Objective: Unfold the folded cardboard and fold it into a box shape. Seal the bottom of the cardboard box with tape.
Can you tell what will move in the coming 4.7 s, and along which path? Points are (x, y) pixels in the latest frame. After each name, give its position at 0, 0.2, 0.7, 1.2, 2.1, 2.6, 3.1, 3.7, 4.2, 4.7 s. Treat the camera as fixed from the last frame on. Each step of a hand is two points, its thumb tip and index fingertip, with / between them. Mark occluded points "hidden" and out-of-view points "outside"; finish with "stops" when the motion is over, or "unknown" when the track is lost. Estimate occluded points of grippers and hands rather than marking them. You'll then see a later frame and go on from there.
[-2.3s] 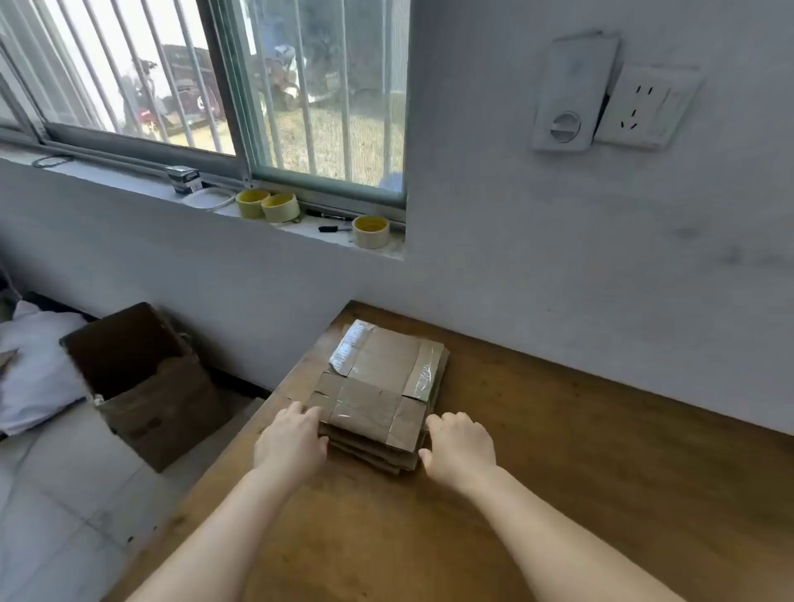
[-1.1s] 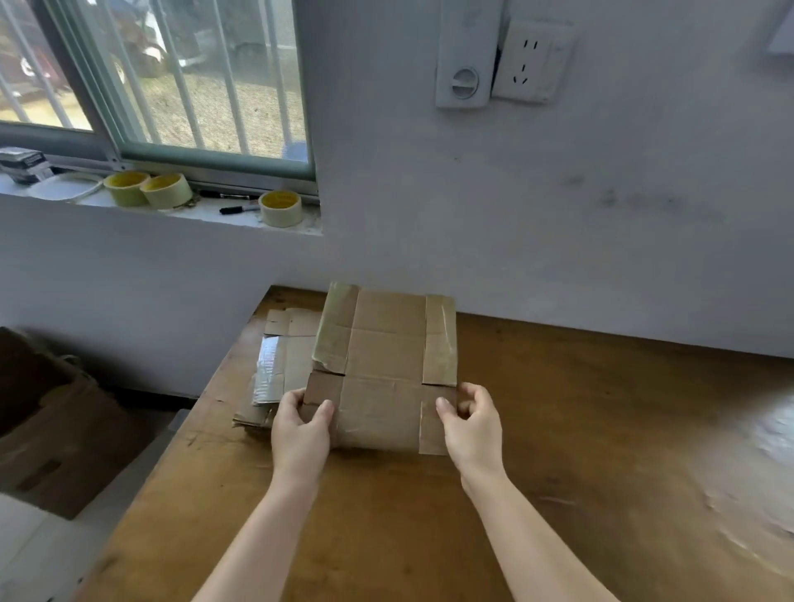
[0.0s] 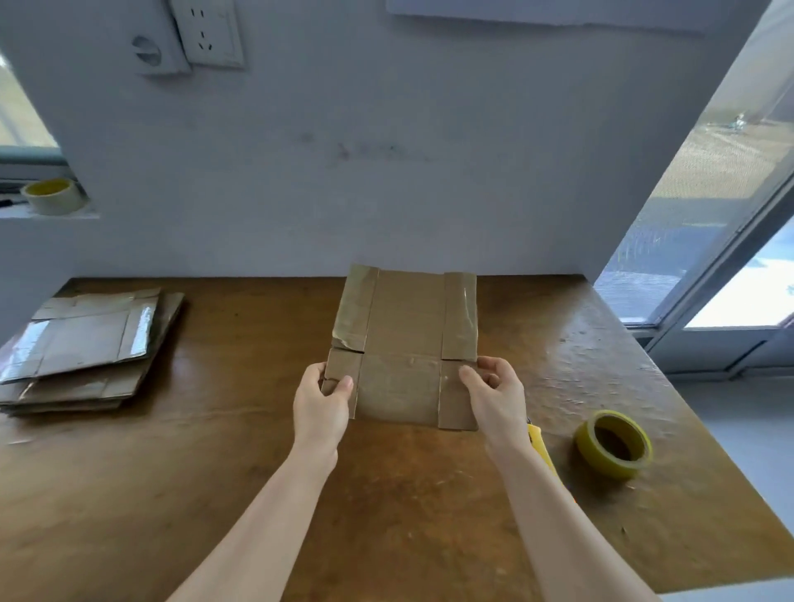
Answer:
small brown cardboard box: (404, 348) (459, 345) (585, 347) (625, 343) (626, 336) (621, 337) (621, 337) (624, 341) (643, 329) (691, 320)
yellow tape roll: (613, 446) (613, 446) (613, 446) (613, 446) (613, 446) (613, 446) (613, 446) (607, 441) (634, 355) (607, 300)
left hand: (345, 376)/(340, 363) (391, 373)/(386, 361) (517, 379)/(490, 374) (568, 347)/(578, 363) (628, 342)/(558, 323) (557, 332)/(542, 280) (558, 327)/(553, 325) (580, 444)/(589, 446) (628, 362)/(618, 354) (611, 297)/(589, 292)
right hand: (466, 364)/(470, 359) (531, 340)/(514, 357) (607, 329)/(602, 320) (615, 335)/(620, 326) (603, 334)/(591, 317) (604, 332)/(600, 296) (593, 325)/(578, 328) (593, 331)/(580, 322) (605, 304)/(600, 330) (633, 284)/(598, 279)

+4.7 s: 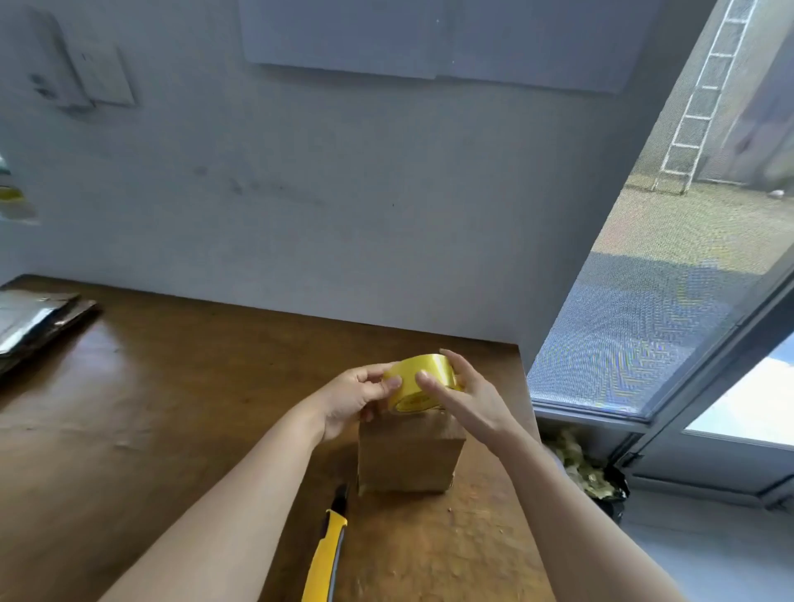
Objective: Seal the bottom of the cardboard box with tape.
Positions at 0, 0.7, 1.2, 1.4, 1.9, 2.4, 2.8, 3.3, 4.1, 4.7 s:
small brown cardboard box: (409, 444) (409, 444) (409, 444) (409, 444) (409, 444) (409, 444) (409, 444) (409, 444) (422, 454) (426, 450)
yellow tape roll: (419, 382) (418, 376) (423, 375) (423, 371) (414, 382) (412, 386) (402, 390) (418, 388) (430, 421) (431, 412)
left hand: (404, 381)/(409, 369) (383, 390)/(384, 387) (388, 384)/(395, 391) (384, 373)/(391, 378) (367, 381)/(378, 382) (367, 357)/(377, 371) (362, 378)/(365, 390) (375, 384)/(378, 395) (374, 416)/(374, 429) (364, 419)/(370, 428)
right hand: (421, 370)/(435, 355) (410, 359)/(437, 362) (419, 358)/(440, 363) (417, 364)/(432, 358) (407, 390)/(415, 366) (403, 392)/(418, 391) (387, 390)/(421, 397) (388, 366)/(415, 377) (387, 403)/(414, 408) (406, 390)/(418, 396)

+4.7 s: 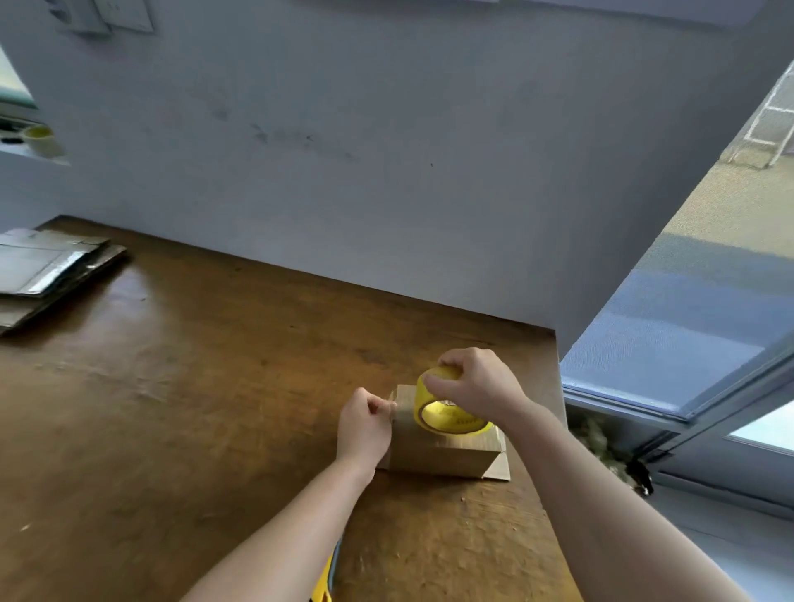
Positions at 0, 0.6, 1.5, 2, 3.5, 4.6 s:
small brown cardboard box: (443, 443) (443, 443) (443, 445) (452, 441) (463, 416) (422, 388)
yellow tape roll: (452, 401) (444, 400) (443, 402) (446, 398) (535, 430) (438, 455)
left hand: (379, 399)/(384, 409) (378, 422)/(385, 417) (387, 393)/(401, 404) (396, 392)/(406, 385) (400, 390)/(396, 377) (414, 386)/(417, 353)
right hand: (426, 376)/(440, 383) (415, 372)/(428, 377) (416, 374)/(430, 382) (431, 359)/(441, 387) (489, 390)/(526, 413) (438, 427)/(431, 438)

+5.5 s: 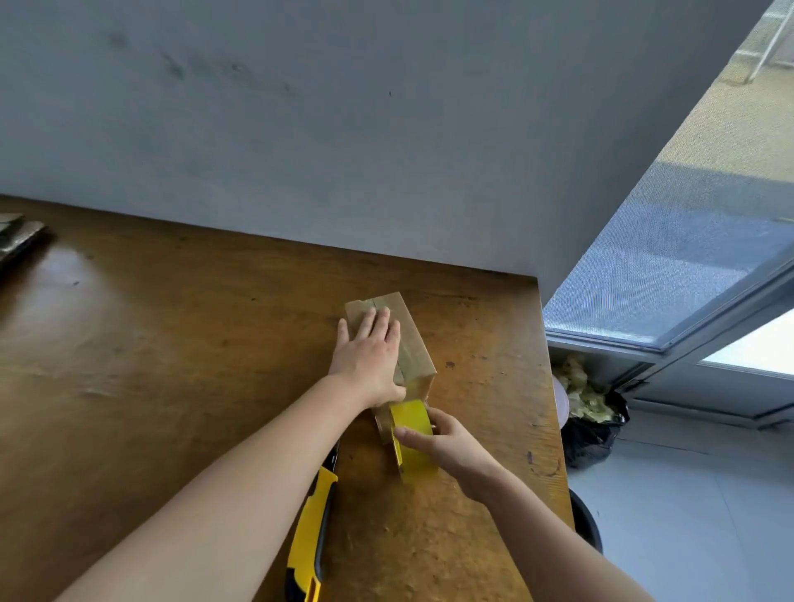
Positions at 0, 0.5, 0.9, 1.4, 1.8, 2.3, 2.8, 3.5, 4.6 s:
yellow tape roll: (413, 439) (411, 436) (412, 441) (412, 457) (409, 452) (370, 438) (361, 445) (352, 452) (315, 458)
yellow and black utility knife: (311, 528) (311, 528) (319, 486) (416, 403) (435, 392) (411, 387) (417, 405) (455, 428) (423, 468)
left hand: (408, 386)/(398, 313) (366, 463)/(319, 432) (330, 471)/(334, 446) (414, 383)/(411, 366) (401, 402)/(389, 406) (373, 394)/(364, 388) (375, 401)/(364, 397) (373, 411)/(359, 402) (350, 494)/(353, 452)
right hand: (390, 422)/(409, 409) (391, 413)/(413, 400) (395, 415)/(420, 404) (411, 393)/(401, 407) (419, 391)/(418, 392) (403, 400)/(421, 400) (415, 405)/(434, 402) (455, 422)/(455, 415) (399, 460)/(412, 440)

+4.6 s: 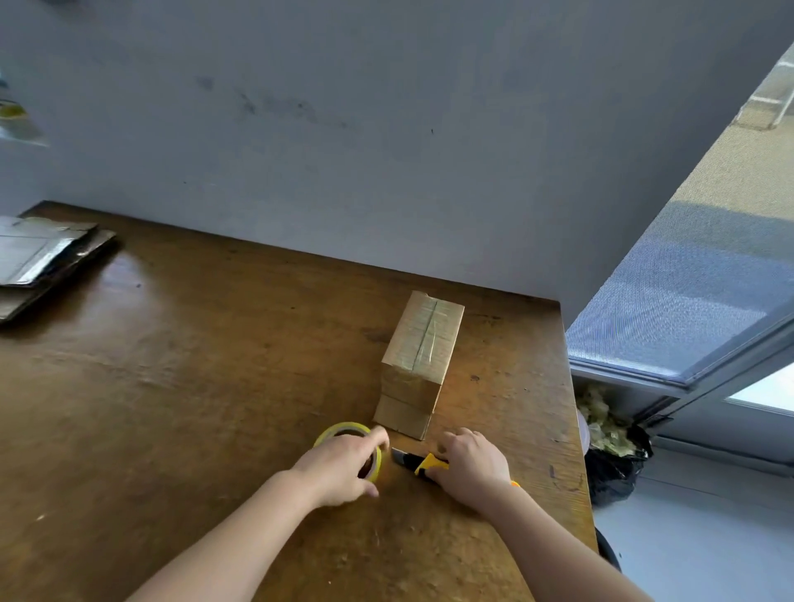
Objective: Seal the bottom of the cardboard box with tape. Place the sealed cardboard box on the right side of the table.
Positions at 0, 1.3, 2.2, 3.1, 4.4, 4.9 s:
small brown cardboard box: (421, 354) (423, 344) (416, 347) (406, 340) (546, 298) (548, 305)
left hand: (379, 491)/(384, 451) (398, 374)/(402, 333) (383, 384)/(378, 354) (406, 353)/(382, 330) (522, 293)/(504, 273) (329, 299)/(313, 263)
right hand: (425, 464)/(438, 446) (418, 387)/(454, 345) (437, 345)/(469, 334) (437, 355)/(442, 342) (565, 298)/(574, 293) (447, 286)/(456, 251)

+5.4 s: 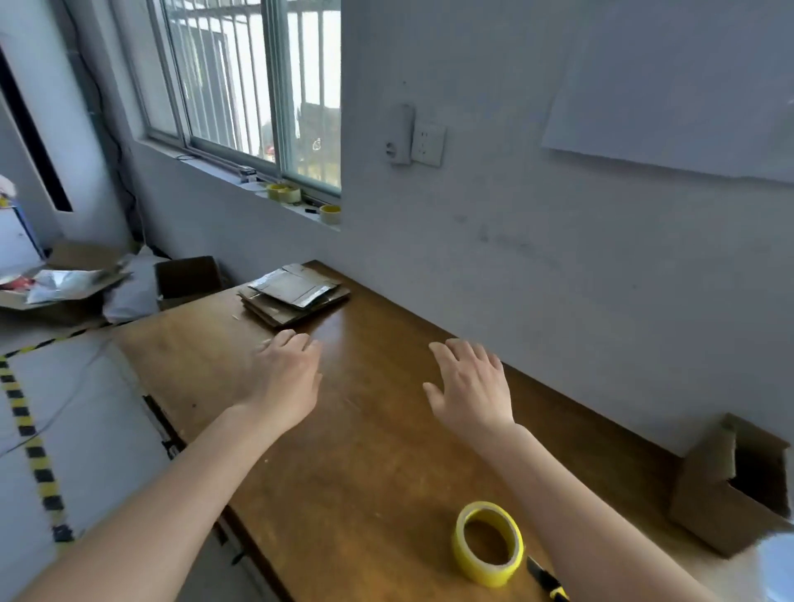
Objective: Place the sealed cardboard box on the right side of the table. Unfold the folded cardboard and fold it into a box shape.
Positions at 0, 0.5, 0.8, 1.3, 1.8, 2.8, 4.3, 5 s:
flattened brown cardboard box: (293, 285) (293, 285) (293, 285) (293, 285) (293, 285) (300, 292) (482, 463) (585, 466)
left hand: (321, 369)/(318, 350) (160, 353)/(169, 337) (153, 333)/(163, 324) (201, 303)/(209, 299) (248, 295)/(252, 282) (259, 288)/(261, 285) (410, 447)/(419, 439) (510, 442)/(521, 446)
right hand: (423, 378)/(432, 337) (259, 360)/(273, 328) (240, 340)/(252, 317) (265, 313)/(278, 302) (285, 308)/(302, 300) (314, 304)/(319, 304) (550, 506)/(524, 496) (629, 490)/(624, 475)

